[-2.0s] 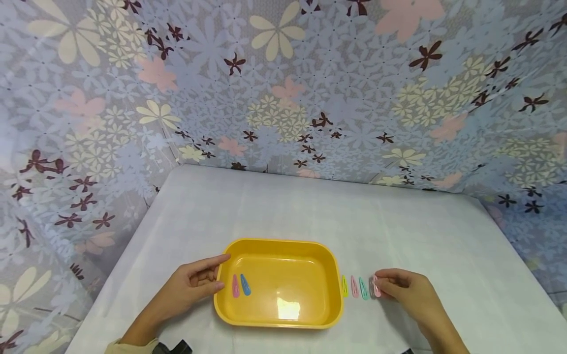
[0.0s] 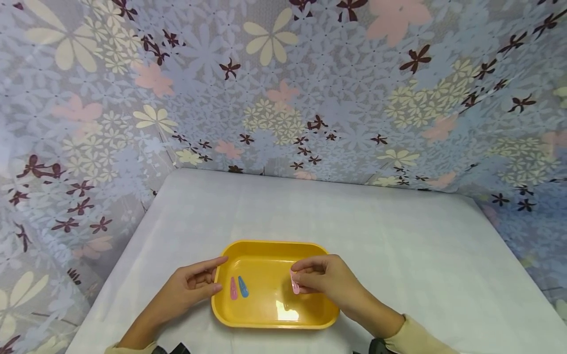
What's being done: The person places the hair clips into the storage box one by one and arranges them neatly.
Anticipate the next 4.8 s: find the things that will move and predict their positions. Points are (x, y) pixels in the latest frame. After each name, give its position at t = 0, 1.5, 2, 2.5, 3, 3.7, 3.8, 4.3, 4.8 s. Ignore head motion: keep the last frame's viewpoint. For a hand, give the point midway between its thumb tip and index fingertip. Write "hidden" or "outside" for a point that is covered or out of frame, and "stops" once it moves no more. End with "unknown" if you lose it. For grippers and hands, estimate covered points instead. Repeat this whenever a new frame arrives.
light pink hair clip: (295, 282) (259, 286) stops
right hand: (299, 273) (264, 278) (264, 279) (264, 279) (264, 280) (267, 282) (272, 280) (325, 266) (376, 271)

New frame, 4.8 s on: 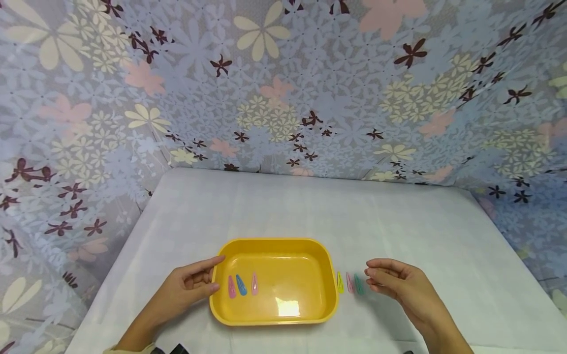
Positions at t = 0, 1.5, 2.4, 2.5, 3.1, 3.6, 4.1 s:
right hand: (373, 267) (368, 281) stops

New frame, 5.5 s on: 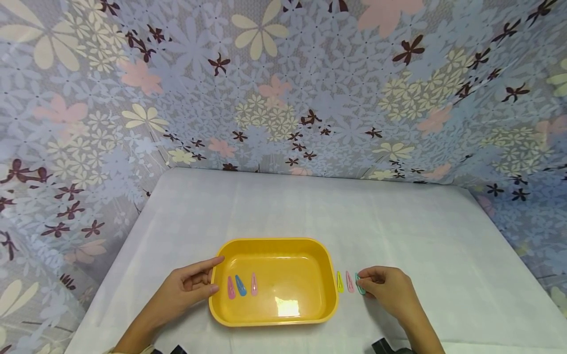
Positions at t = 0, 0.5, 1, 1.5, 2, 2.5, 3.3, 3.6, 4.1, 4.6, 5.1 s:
teal hair clip: (360, 284) (360, 283) (361, 277) (355, 272) (349, 270) (333, 261) (282, 266) (276, 270) (270, 276) (269, 280) (268, 283)
right hand: (363, 279) (363, 277) (366, 269) (361, 264) (355, 262) (339, 253) (290, 258) (281, 262) (276, 270) (273, 274) (274, 277)

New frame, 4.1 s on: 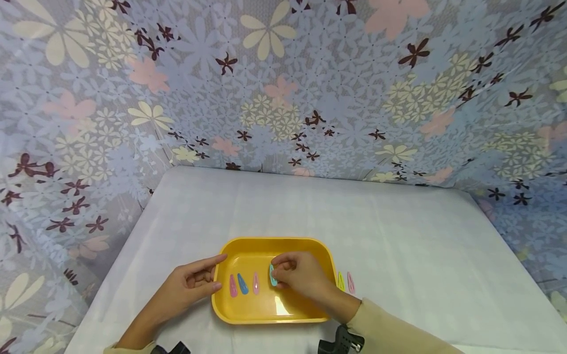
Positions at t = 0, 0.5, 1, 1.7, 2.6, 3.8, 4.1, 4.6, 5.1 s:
right hand: (278, 269) (276, 273) (276, 276) (278, 268) (359, 252) (355, 277) stops

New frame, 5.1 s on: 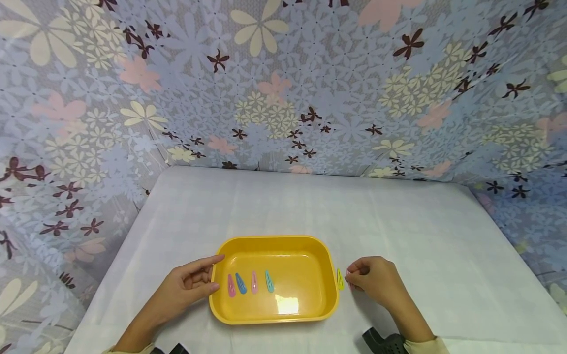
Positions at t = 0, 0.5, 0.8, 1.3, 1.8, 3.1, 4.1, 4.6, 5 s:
light pink hair clip: (348, 278) (348, 279) (348, 279) (351, 280) (352, 281) (352, 279) (353, 280) (354, 275) (359, 267)
right hand: (353, 275) (353, 275) (353, 274) (353, 274) (353, 274) (355, 271) (357, 271) (358, 266) (362, 257)

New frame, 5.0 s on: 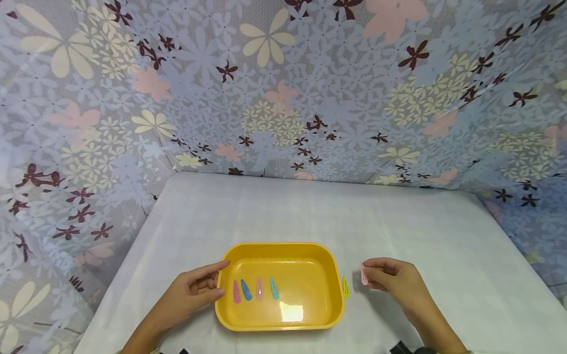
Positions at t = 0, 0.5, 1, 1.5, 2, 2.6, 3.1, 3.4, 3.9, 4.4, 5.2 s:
light pink hair clip: (364, 274) (359, 270) (344, 272) (320, 275) (303, 275) (291, 283) (286, 290) (283, 289) (286, 289) (287, 290) hidden
right hand: (368, 264) (363, 259) (348, 261) (324, 266) (309, 266) (298, 275) (292, 283) (290, 283) (292, 282) (293, 281) (294, 272)

